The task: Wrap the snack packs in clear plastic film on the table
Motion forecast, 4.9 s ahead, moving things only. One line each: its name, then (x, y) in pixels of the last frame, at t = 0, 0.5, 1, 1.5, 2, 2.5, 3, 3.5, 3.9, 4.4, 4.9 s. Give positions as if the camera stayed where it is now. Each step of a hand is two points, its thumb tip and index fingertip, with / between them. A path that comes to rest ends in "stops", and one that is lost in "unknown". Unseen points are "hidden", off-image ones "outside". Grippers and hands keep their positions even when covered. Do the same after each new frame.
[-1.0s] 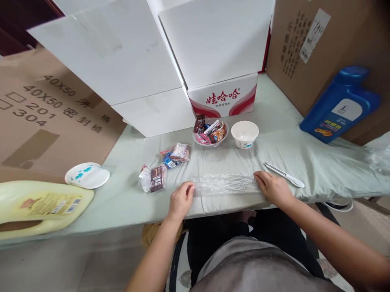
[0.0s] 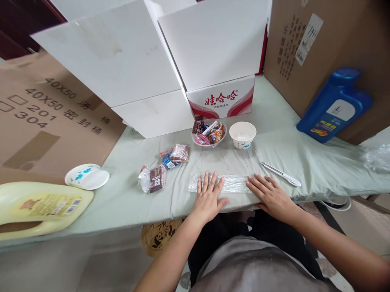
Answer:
clear plastic film sheet: (228, 184) (232, 185) (225, 183) (229, 183) (231, 186) (230, 178) (228, 181) (226, 178) (240, 135) hidden hidden
reddish-pink snack pack: (180, 153) (180, 153) (180, 153) (180, 153) (180, 153) (180, 153) (180, 153) (180, 153) (180, 153) (180, 153) (196, 163)
left hand: (227, 197)/(224, 179) (245, 230)/(247, 200) (239, 212)/(240, 196) (223, 181)/(222, 183) (223, 184)/(229, 177) (222, 187)/(229, 186) (222, 186)/(227, 182) (224, 186)/(226, 187) (218, 185)/(224, 185) (219, 185)/(225, 186) (190, 162)/(188, 153)
right hand: (255, 200)/(246, 184) (250, 204)/(244, 204) (217, 172)/(217, 171) (224, 165)/(221, 163) (246, 211)/(234, 201) (235, 190)/(227, 189) (227, 175)/(227, 173) (230, 181)/(226, 176) (244, 141)/(238, 141) (229, 128)/(235, 134) (262, 171)/(258, 168)

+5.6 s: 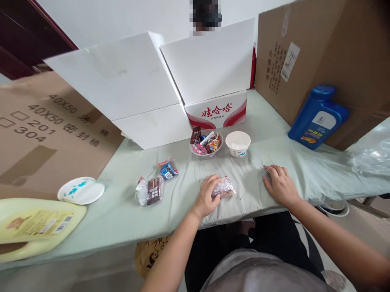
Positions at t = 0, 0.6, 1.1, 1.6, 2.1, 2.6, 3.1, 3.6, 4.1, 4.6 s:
clear plastic film sheet: (223, 188) (220, 188) (220, 187) (218, 189) (214, 187) (219, 177) (221, 177) (227, 177) (221, 174) (238, 178)
dark brown snack pack: hidden hidden hidden hidden (217, 183) (221, 173) (225, 173) (227, 173) (223, 171) (239, 176)
reddish-pink snack pack: (223, 189) (219, 189) (219, 190) (218, 191) (218, 193) (222, 182) (225, 180) (228, 182) (226, 180) hidden
left hand: (218, 195)/(221, 180) (221, 194)/(218, 181) (217, 191)/(216, 187) (212, 187)/(216, 185) (194, 182)/(196, 182) (190, 183)/(187, 177) (201, 182)/(201, 175) (209, 182)/(212, 175) (195, 171)/(198, 169) (231, 186)/(230, 170)
right hand: (266, 176)/(264, 167) (237, 188)/(227, 185) (230, 188)/(227, 182) (228, 187)/(220, 179) (234, 177)/(232, 178) (246, 174)/(244, 167) (242, 175)/(240, 175) (241, 176)/(240, 174) (248, 162)/(247, 163) (250, 168)/(246, 169)

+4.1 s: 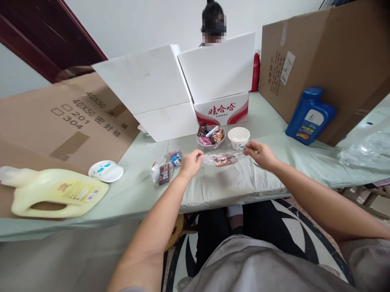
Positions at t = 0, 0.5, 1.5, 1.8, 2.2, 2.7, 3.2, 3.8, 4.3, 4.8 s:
clear plastic film sheet: (222, 160) (236, 164) (229, 157) (228, 174) (223, 180) (227, 179) (227, 181) (227, 181) (229, 183) (227, 180)
dark brown snack pack: (224, 158) (237, 163) (228, 156) (228, 172) (223, 170) (224, 161) (224, 162) (216, 129) (217, 136) (217, 136)
reddish-pink snack pack: (225, 163) hidden hidden (227, 181) (220, 171) stops
left hand: (200, 157)/(203, 156) (231, 171)/(230, 158) (222, 164)/(224, 167) (225, 186)/(226, 187) (222, 197)/(224, 198) (227, 193)/(231, 193) (201, 181)/(202, 175) (218, 196)/(217, 180) stops
right hand: (245, 150)/(244, 151) (246, 155)/(243, 155) (248, 160)/(243, 162) (249, 183)/(243, 184) (224, 170)/(219, 166) (228, 164)/(225, 163) (234, 171)/(232, 163) (220, 131)/(214, 127) (207, 158)/(207, 154) (217, 151)/(213, 153)

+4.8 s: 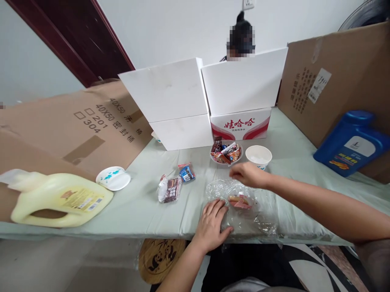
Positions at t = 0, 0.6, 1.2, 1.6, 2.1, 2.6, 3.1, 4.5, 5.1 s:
clear plastic film sheet: (243, 209) (243, 207) (241, 206) (239, 211) (245, 213) (248, 217) stops
reddish-pink snack pack: (240, 202) (235, 195) (220, 156) stops
left hand: (231, 228)/(229, 208) (231, 229)/(229, 208) (230, 228)/(228, 208) (222, 226)/(223, 211) (242, 203)/(242, 198) (258, 223)/(261, 213) stops
right hand: (234, 173)/(229, 175) (235, 192)/(227, 188) (224, 159)/(221, 159) (268, 239)/(257, 220) (262, 184)/(258, 179) (250, 191)/(254, 190) (257, 203)/(256, 200) (260, 187)/(266, 186) (262, 188)/(260, 180)

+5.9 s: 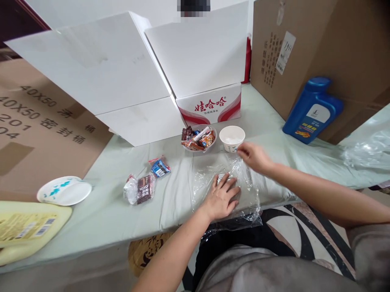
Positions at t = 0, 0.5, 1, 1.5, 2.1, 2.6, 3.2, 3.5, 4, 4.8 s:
clear plastic film sheet: (227, 195) (224, 198) (218, 189) (223, 184) (222, 183) (222, 184) (219, 180) (221, 179) (218, 178) (214, 178)
left hand: (237, 203)/(240, 190) (202, 183)/(198, 177) (191, 181)/(187, 172) (201, 199)/(203, 191) (206, 227)/(208, 206) (193, 194)/(192, 194) (191, 186)/(188, 183) (193, 186)/(190, 182) (187, 181)/(189, 184) (186, 177)/(186, 174)
right hand: (237, 154)/(235, 154) (234, 186)/(233, 167) (236, 185)/(238, 165) (252, 184)/(247, 166) (248, 184)/(248, 185) (252, 168)/(251, 170) (245, 156)/(242, 157) (251, 153)/(249, 153) (245, 157)/(241, 153) (238, 161)/(236, 159)

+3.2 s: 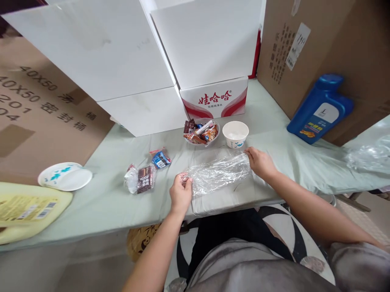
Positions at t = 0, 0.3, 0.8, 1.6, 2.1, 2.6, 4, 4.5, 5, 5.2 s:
clear plastic film sheet: (219, 174) (221, 174) (219, 173) (215, 173) (217, 175) (226, 193) (234, 193) (222, 189) stops
left hand: (191, 179)/(188, 175) (194, 179)/(191, 175) (188, 173)/(190, 177) (187, 169)/(187, 167) (208, 192)/(207, 174) (194, 212)/(201, 208) (206, 182)/(212, 173) (220, 211)/(233, 206) (217, 208)/(230, 202) (216, 208)/(228, 202)
right hand: (247, 152)/(244, 153) (254, 150)/(252, 150) (248, 153)/(244, 150) (240, 157)/(238, 156) (235, 185)/(229, 167) (259, 203)/(252, 201) (266, 211)/(256, 209) (236, 205)/(228, 206) (210, 177)/(210, 176) (208, 177)/(208, 172)

